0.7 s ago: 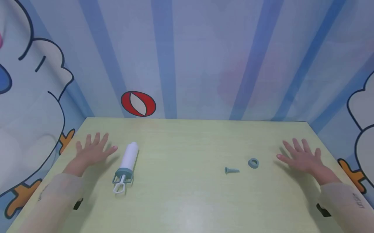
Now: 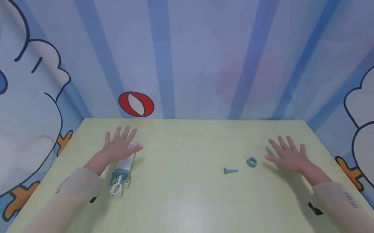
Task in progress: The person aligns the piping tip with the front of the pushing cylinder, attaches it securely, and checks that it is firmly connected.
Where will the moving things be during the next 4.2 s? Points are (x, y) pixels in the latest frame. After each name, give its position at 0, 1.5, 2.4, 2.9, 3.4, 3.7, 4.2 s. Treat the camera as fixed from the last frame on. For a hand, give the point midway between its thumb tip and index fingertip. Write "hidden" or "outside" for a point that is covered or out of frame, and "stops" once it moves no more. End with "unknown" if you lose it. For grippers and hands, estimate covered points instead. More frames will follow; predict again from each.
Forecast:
left hand: (143, 136) (201, 154) (217, 162) (222, 165) (225, 167) stops
right hand: (262, 145) (244, 153) (245, 156) stops

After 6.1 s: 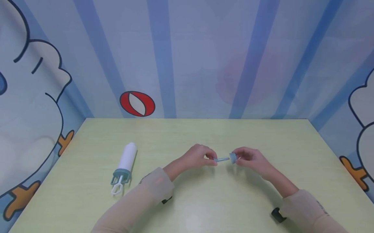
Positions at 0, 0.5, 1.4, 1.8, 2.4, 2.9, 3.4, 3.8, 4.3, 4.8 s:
slender teal piping tip: (221, 159) (222, 162) (226, 162) (227, 162) (228, 163) (227, 166) (218, 164) (213, 159) stops
teal coupler ring: (233, 157) (226, 160) (224, 161) (223, 161) (222, 165) (221, 166) (223, 161) (223, 162) (225, 161) (228, 160)
right hand: (230, 154) (224, 156) (220, 157) (220, 156) (218, 160) (216, 163) (218, 158) (218, 159) (220, 159) (223, 158)

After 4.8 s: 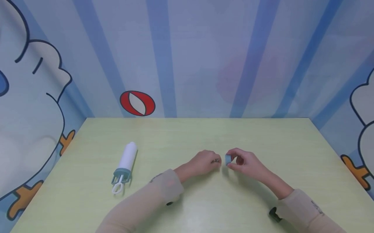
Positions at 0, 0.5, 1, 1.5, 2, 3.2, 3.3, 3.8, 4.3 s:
slender teal piping tip: (215, 161) (216, 162) (217, 165) (217, 164) (223, 164) (229, 164) (230, 163) stops
teal coupler ring: (228, 159) (227, 159) (225, 163) (224, 163) (225, 162) (221, 164) (222, 163) (222, 161) (224, 161)
left hand: (217, 161) (215, 161) (215, 164) (214, 162) (215, 160) (215, 162) (214, 161) (197, 159) (172, 154)
right hand: (223, 157) (222, 157) (220, 160) (219, 161) (219, 160) (216, 161) (217, 160) (217, 159) (219, 158)

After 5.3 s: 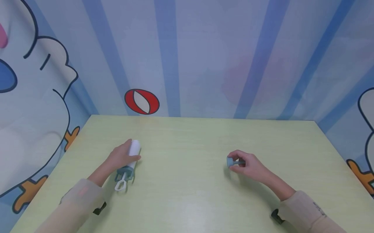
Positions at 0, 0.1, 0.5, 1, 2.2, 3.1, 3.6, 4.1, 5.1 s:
white piping cylinder with plunger: (130, 160) (130, 160) (134, 158) (150, 158) (179, 164) (185, 167) stops
slender teal piping tip: (237, 162) (237, 163) (238, 162) (238, 158) (225, 158) (220, 161) stops
teal coupler ring: (230, 162) (230, 162) (231, 161) (231, 157) (218, 158) (212, 162) stops
left hand: (139, 145) (139, 145) (144, 144) (163, 148) (191, 159) (197, 161) stops
right hand: (225, 159) (225, 159) (225, 159) (225, 155) (214, 156) (209, 159) stops

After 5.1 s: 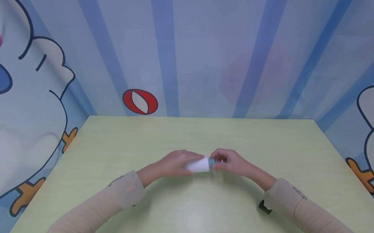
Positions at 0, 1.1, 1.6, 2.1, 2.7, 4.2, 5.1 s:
white piping cylinder with plunger: (184, 168) (184, 167) (186, 167) (186, 167) (187, 168) (183, 155) (183, 144)
slender teal piping tip: (220, 162) (221, 161) (221, 162) (221, 161) hidden (214, 154) (210, 143)
teal coupler ring: (212, 163) (211, 162) (213, 162) (213, 162) (214, 163) (208, 154) (204, 144)
left hand: (197, 162) (197, 161) (198, 161) (199, 161) (200, 162) (193, 153) (191, 142)
right hand: (209, 159) (210, 158) (210, 154) (210, 158) (211, 157) (204, 152) (201, 142)

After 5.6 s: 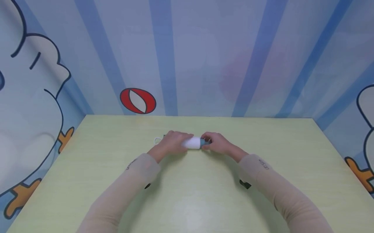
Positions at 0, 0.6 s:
right hand: (200, 141) (215, 139)

